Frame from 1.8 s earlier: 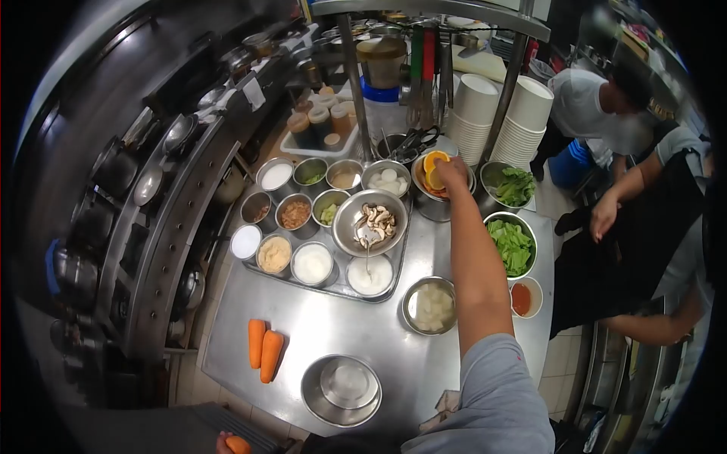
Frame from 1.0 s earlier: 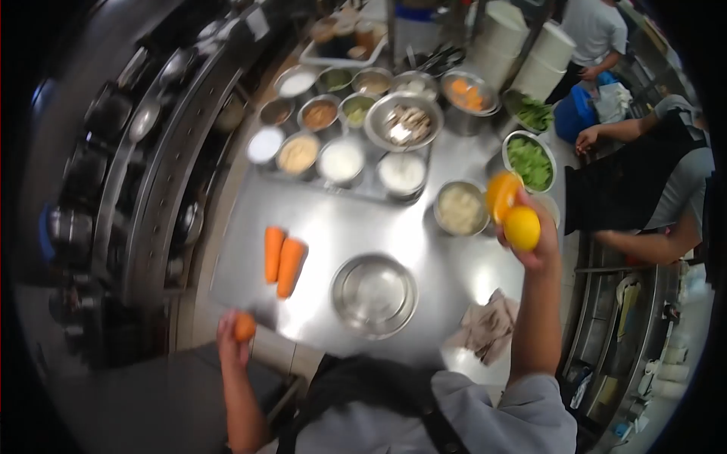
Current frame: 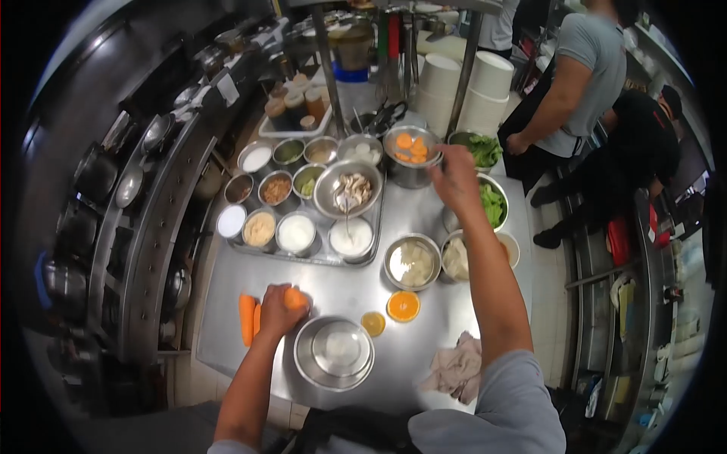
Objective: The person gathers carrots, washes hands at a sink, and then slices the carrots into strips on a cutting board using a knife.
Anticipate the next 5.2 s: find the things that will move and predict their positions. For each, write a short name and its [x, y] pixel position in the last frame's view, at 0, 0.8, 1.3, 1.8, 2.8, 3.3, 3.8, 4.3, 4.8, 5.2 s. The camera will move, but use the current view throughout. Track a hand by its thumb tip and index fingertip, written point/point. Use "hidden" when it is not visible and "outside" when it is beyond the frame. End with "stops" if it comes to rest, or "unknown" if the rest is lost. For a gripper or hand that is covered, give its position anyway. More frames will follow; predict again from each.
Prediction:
shallow steel bowl: [412, 146] [445, 162] [447, 442] [554, 390] [613, 258] [568, 313] [545, 438] outside outside outside
carrot slices: [411, 148] [443, 165] [442, 438] [554, 397] [616, 260] [597, 350] [553, 437] outside outside outside
left hand: [306, 304]/[289, 284] [243, 436]/[239, 423] [418, 445]/[415, 419] [527, 396]/[529, 378] [603, 248]/[600, 251] [560, 326]/[553, 322] outside/[530, 445] outside outside outside
right hand: [435, 163]/[440, 149] [458, 194]/[449, 190] outside [553, 398]/[559, 382] [615, 262]/[612, 252] [593, 332]/[589, 328] [540, 453]/[546, 446] outside outside outside

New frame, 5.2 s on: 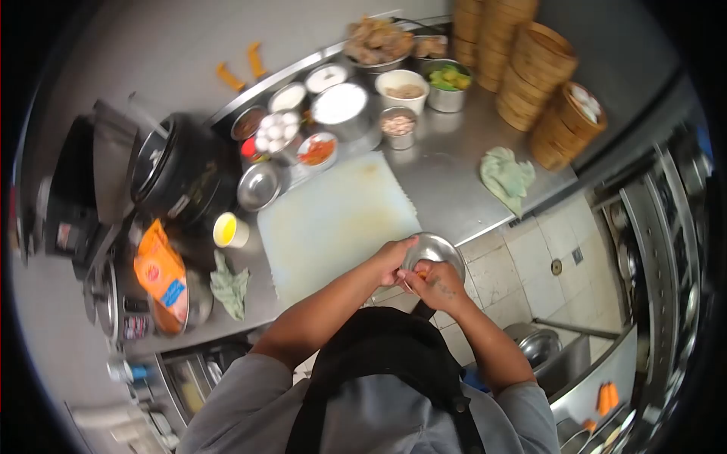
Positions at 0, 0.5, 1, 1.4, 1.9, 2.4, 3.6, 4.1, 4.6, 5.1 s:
shallow steel bowl: [433, 263] [346, 257] [339, 262] [339, 239] [304, 235] [317, 239] [297, 190] hidden hidden hidden
carrot slices: [421, 272] [359, 233] [369, 241] [518, 297] [505, 218] hidden hidden hidden hidden hidden
left hand: [417, 233]/[424, 248] [315, 234]/[335, 235] [308, 240]/[327, 241] [316, 225]/[330, 224] [307, 228]/[293, 235] [313, 231]/[319, 230] [291, 206]/[300, 204] unknown
right hand: [400, 272]/[417, 282] [367, 189]/[340, 207] [390, 198]/[363, 210] [542, 287]/[533, 286] [518, 218]/[512, 214] [479, 210]/[474, 207] [482, 387]/[480, 387] unknown

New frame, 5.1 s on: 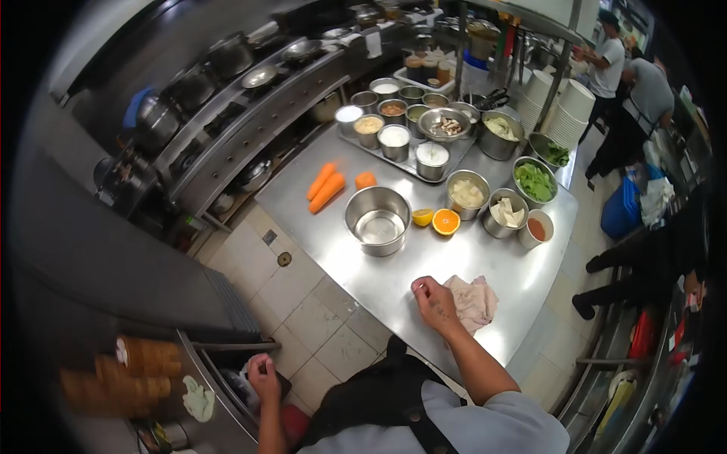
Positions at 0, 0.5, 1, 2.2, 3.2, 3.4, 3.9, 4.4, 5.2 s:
short carrot chunk: [366, 180] [366, 180] [369, 191] hidden [281, 208] [265, 213] hidden hidden [157, 188]
slimmer peeled carrot: [321, 179] [321, 179] [321, 179] [322, 180] [292, 182] [269, 189] [241, 244] [192, 214] hidden
thicker peeled carrot: [327, 192] [327, 192] [327, 192] [327, 192] [290, 184] [282, 182] [242, 222] [189, 192] [177, 150]
left hand: [269, 358]/[267, 357] [313, 198]/[312, 193] [354, 192]/[384, 179] [316, 180]/[325, 153] [282, 175]/[306, 176] [259, 179]/[290, 176] [229, 218]/[249, 201] [178, 195]/[188, 178] [149, 178]/[151, 179]
right hand: [413, 287]/[413, 285] [450, 263]/[466, 252] [427, 244]/[468, 236] [348, 174]/[370, 161] [286, 197]/[301, 172] [267, 210]/[270, 178] [232, 232]/[255, 212] [182, 206]/[190, 193] [173, 158]/[174, 151]

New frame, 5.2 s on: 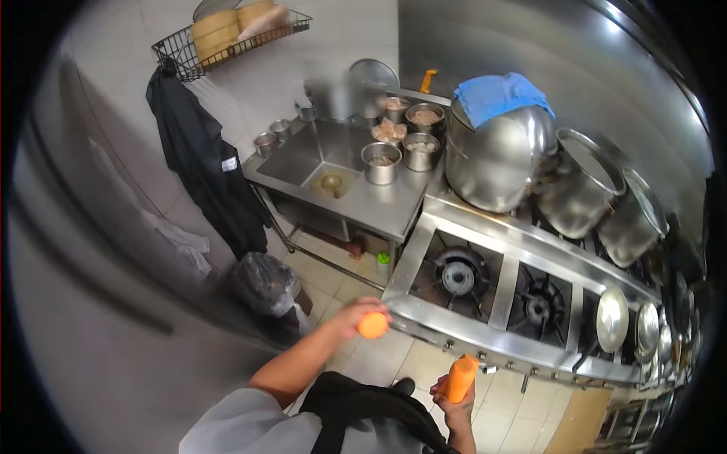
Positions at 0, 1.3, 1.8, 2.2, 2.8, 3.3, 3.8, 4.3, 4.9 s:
short carrot chunk: [373, 325] hidden hidden hidden [423, 202] [471, 382] outside outside hidden
slimmer peeled carrot: hidden hidden hidden [483, 365] [485, 417] [492, 388] outside hidden hidden
thicker peeled carrot: [460, 378] hidden [493, 372] [484, 363] [488, 407] [489, 382] outside outside hidden
left hand: [382, 302]/[384, 305] [349, 121]/[343, 116] [342, 126]/[341, 115] [317, 108]/[316, 105] [439, 185]/[441, 188] [490, 387]/[517, 381] outside unknown
right hand: [437, 391]/[457, 366] [491, 324]/[498, 334] [474, 362]/[483, 370] [464, 355]/[473, 361] [474, 402]/[483, 411] [468, 392]/[508, 391] outside unknown

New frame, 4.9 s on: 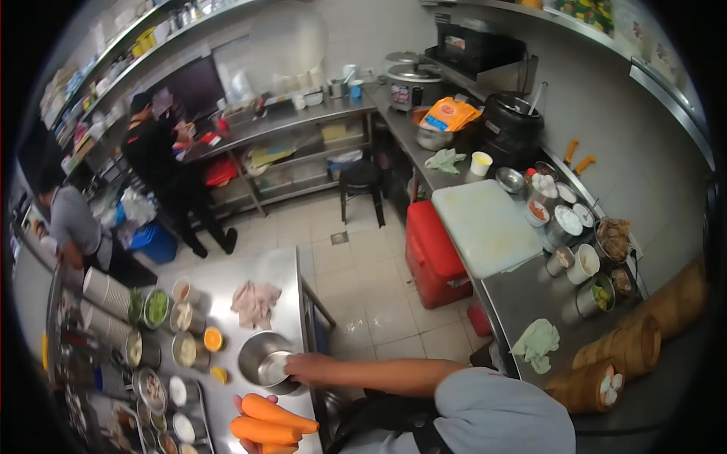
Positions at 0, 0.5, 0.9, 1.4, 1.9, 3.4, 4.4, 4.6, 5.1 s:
short carrot chunk: [278, 448] [317, 284] [361, 223] [424, 203] [478, 202] [476, 205] [477, 203] stops
slimmer peeled carrot: [276, 412] [328, 253] [372, 203] [452, 216] [507, 227] [515, 231] stops
thicker peeled carrot: [265, 431] [312, 267] [364, 217] [444, 207] [497, 229] stops
empty steel pot: [269, 362] [421, 171] [446, 164] stops
yellow-handled chef's knife: [570, 151] [570, 151] [570, 151] [570, 151] [570, 151] [570, 151] [574, 150] [579, 122] [569, 128]
left hand: [233, 429]/[233, 394] [300, 251]/[299, 237] [364, 196]/[359, 190] [446, 193]/[455, 194] [486, 204]/[487, 195] [479, 208]/[481, 192] [479, 206]/[477, 189] stops
right hand: [294, 378]/[291, 372] [420, 185]/[422, 183] [443, 174]/[443, 170] [434, 201]/[446, 204] [500, 232]/[518, 220] [599, 148]/[605, 157] [575, 136]/[581, 144] [584, 107]/[594, 114] [583, 120]/[590, 117]

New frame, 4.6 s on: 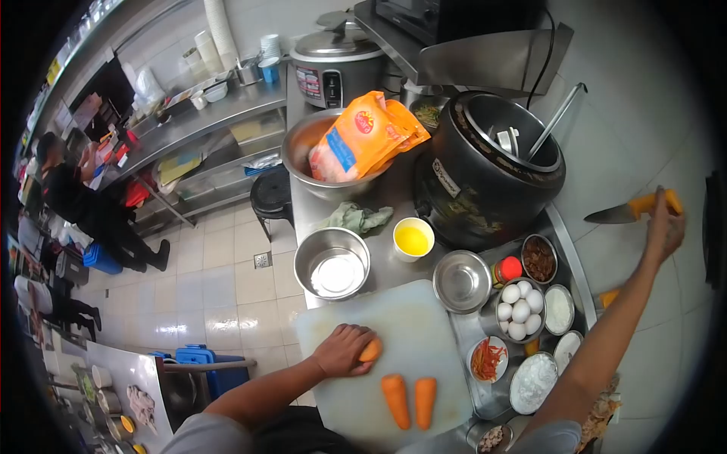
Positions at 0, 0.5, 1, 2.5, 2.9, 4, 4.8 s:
short carrot chunk: [370, 350] [376, 339] [420, 326] stops
thicker peeled carrot: [395, 401] [395, 401] [395, 401] [354, 380] [353, 381] [216, 335] [350, 395]
yellow-handled chef's knife: [636, 208] [627, 327] outside outside outside outside outside
left hand: [369, 361]/[374, 331] [375, 350]/[377, 322] [406, 374]/[418, 345] [369, 405]/[376, 393] [374, 393]/[370, 391] [192, 323]/[216, 313] [344, 407]/[341, 388]
right hand: [659, 183]/[668, 200] [669, 343]/[685, 332] unknown

